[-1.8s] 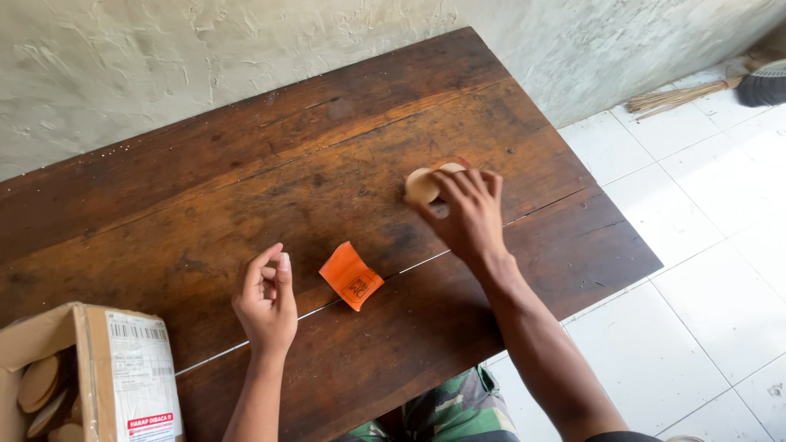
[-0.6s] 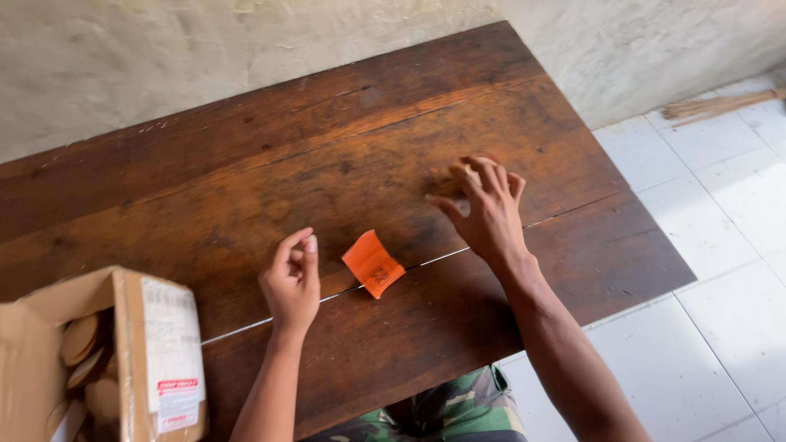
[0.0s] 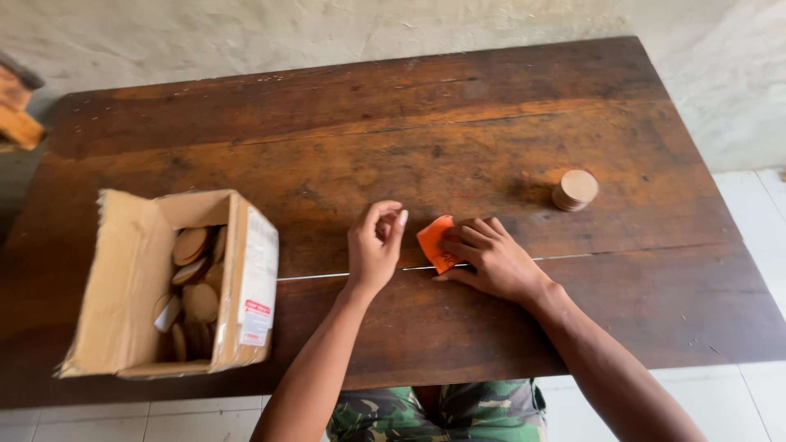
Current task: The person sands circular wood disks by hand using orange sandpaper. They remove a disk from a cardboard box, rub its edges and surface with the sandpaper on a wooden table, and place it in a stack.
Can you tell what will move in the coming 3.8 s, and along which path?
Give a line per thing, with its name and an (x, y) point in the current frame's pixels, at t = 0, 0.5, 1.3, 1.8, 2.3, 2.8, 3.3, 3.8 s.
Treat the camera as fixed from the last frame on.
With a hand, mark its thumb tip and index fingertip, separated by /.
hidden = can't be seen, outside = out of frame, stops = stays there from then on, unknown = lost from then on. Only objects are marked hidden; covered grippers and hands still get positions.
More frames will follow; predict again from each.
orange sandpaper piece: (438, 243) (432, 235) (435, 233) (436, 233) (435, 234) (450, 220) (465, 207) (464, 210)
round wooden disk: hidden hidden hidden hidden (338, 315) (417, 238) (427, 215) (427, 221)
left hand: (405, 212)/(401, 208) (393, 226)/(391, 238) (164, 325)/(204, 312) (165, 314)/(138, 336) (329, 310)/(339, 296) (408, 235)/(409, 231) (418, 216)/(418, 219) (420, 223)/(421, 225)
right hand: (438, 276)/(444, 247) (437, 245)/(443, 250) (449, 237)/(438, 245) (449, 236)/(437, 243) (439, 242)/(435, 243) (463, 235)/(458, 235) (478, 227)/(466, 215) (468, 228)/(461, 218)

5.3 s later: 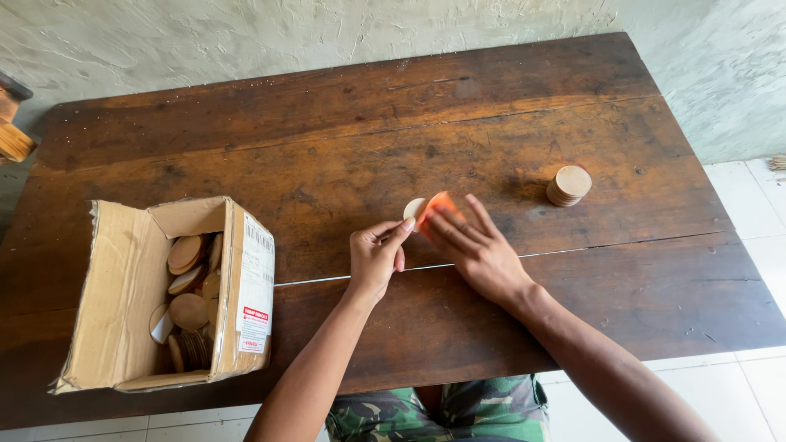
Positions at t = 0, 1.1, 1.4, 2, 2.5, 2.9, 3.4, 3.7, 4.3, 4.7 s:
orange sandpaper piece: (436, 214) (428, 229) (426, 231) (425, 230) (444, 208) (436, 212) (426, 223) (424, 229) stops
right hand: (439, 241)/(426, 229) (438, 253)/(420, 242) (438, 254)/(420, 243) (440, 256)/(419, 245) (453, 234)/(435, 217) (446, 241)/(429, 225) (441, 250)/(425, 238) (438, 253)/(421, 241) stops

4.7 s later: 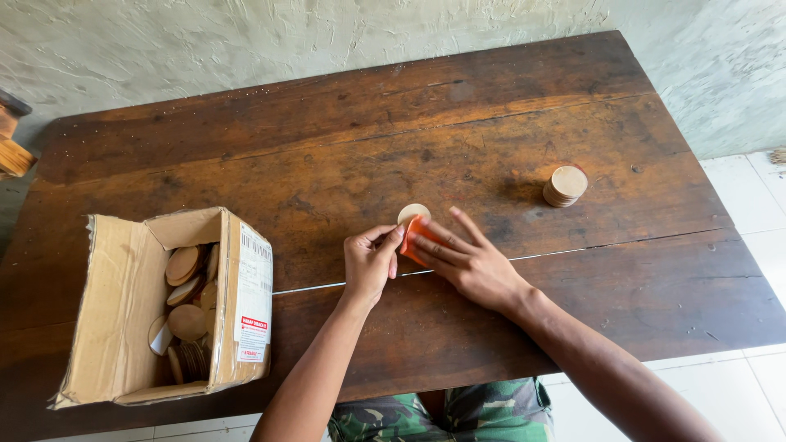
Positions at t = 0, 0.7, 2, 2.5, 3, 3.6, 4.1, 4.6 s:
orange sandpaper piece: (416, 238) (419, 235) (412, 246) (426, 224) (420, 238) (414, 246) (425, 227) (421, 231)
round wooden disk: (414, 220) (413, 220) (404, 229) stops

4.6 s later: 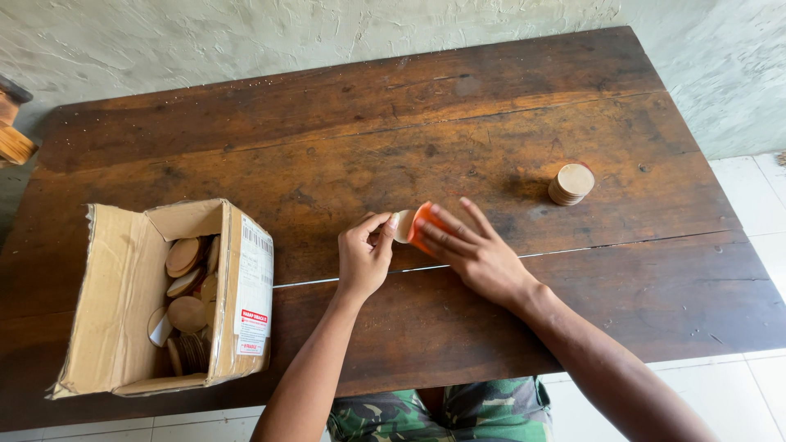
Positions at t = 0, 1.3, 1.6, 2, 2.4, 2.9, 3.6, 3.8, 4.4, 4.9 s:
orange sandpaper piece: (425, 227) (429, 225) (423, 232) (415, 245) (425, 231) (416, 245) (427, 231) (421, 237) (426, 230) (416, 244)
left hand: (393, 217)/(402, 219) (394, 219)/(401, 223) (396, 222)/(401, 231) (397, 225)/(403, 234) stops
right hand: (436, 252)/(419, 238) (438, 248)/(418, 234) (437, 255)/(418, 244) (433, 268)/(412, 257) (439, 255)/(417, 242) (433, 268)/(412, 259) (436, 259)/(416, 247) (435, 261)/(416, 250) (438, 256)/(419, 243) (431, 267)/(412, 258)

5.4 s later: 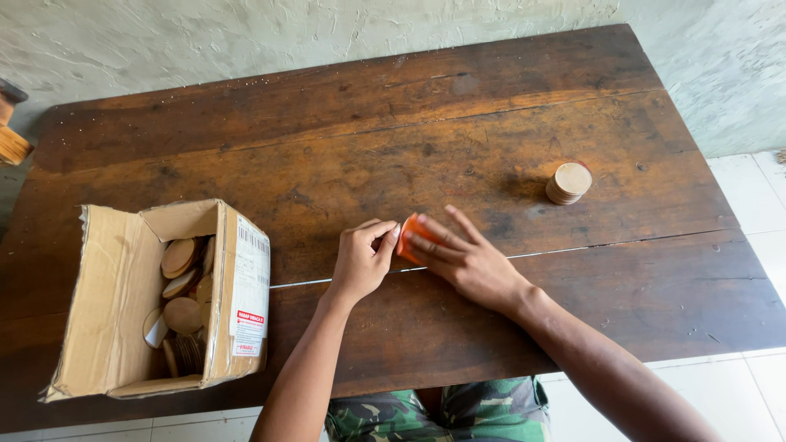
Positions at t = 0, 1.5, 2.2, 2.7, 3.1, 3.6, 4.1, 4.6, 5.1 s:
orange sandpaper piece: (415, 237) (411, 248) (416, 234) (414, 244) (421, 230) (416, 239) (414, 239) (442, 219) (450, 232)
round wooden disk: (399, 237) (407, 232) (401, 231) (404, 229) (401, 227) (398, 225) (398, 226) (400, 218) (414, 225)
left hand: (395, 227)/(401, 244) (396, 226)/(405, 229) (392, 222)/(401, 224) (392, 222)/(401, 224) (388, 222)/(397, 224) (388, 219)/(394, 219) (387, 219)/(393, 220) (382, 219)/(387, 216) (398, 227)/(403, 225)
right hand: (429, 265)/(410, 252) (424, 272)/(407, 260) (430, 262)/(414, 248) (428, 268)/(410, 257) (436, 255)/(416, 242) (432, 263)/(411, 251) (432, 263)/(409, 251) (442, 247)/(431, 223) (420, 254)/(432, 212)

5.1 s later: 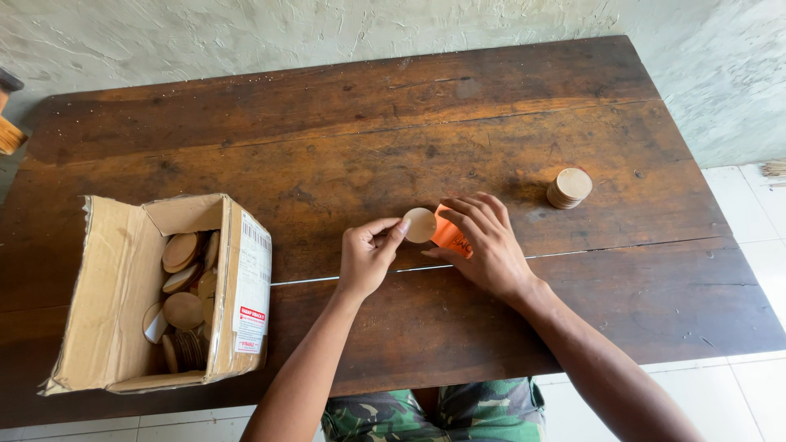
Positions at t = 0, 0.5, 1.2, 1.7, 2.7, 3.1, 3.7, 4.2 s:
round wooden disk: (419, 225) (435, 236) (587, 178) (582, 182) (575, 183) (575, 183) hidden hidden
left hand: (403, 227)/(408, 225) (403, 221)/(410, 221) (389, 215)/(395, 218) (393, 217)/(395, 224) (389, 216)/(395, 221) (397, 221)/(401, 222) (178, 305)/(184, 279) (161, 329)/(170, 338)
right hand: (426, 254)/(438, 212) (427, 254)/(435, 214) (557, 190)/(602, 165) (559, 187)/(595, 170) (451, 270)/(465, 229) (441, 251)/(450, 230) (442, 243)/(454, 240) (444, 238)/(455, 239)

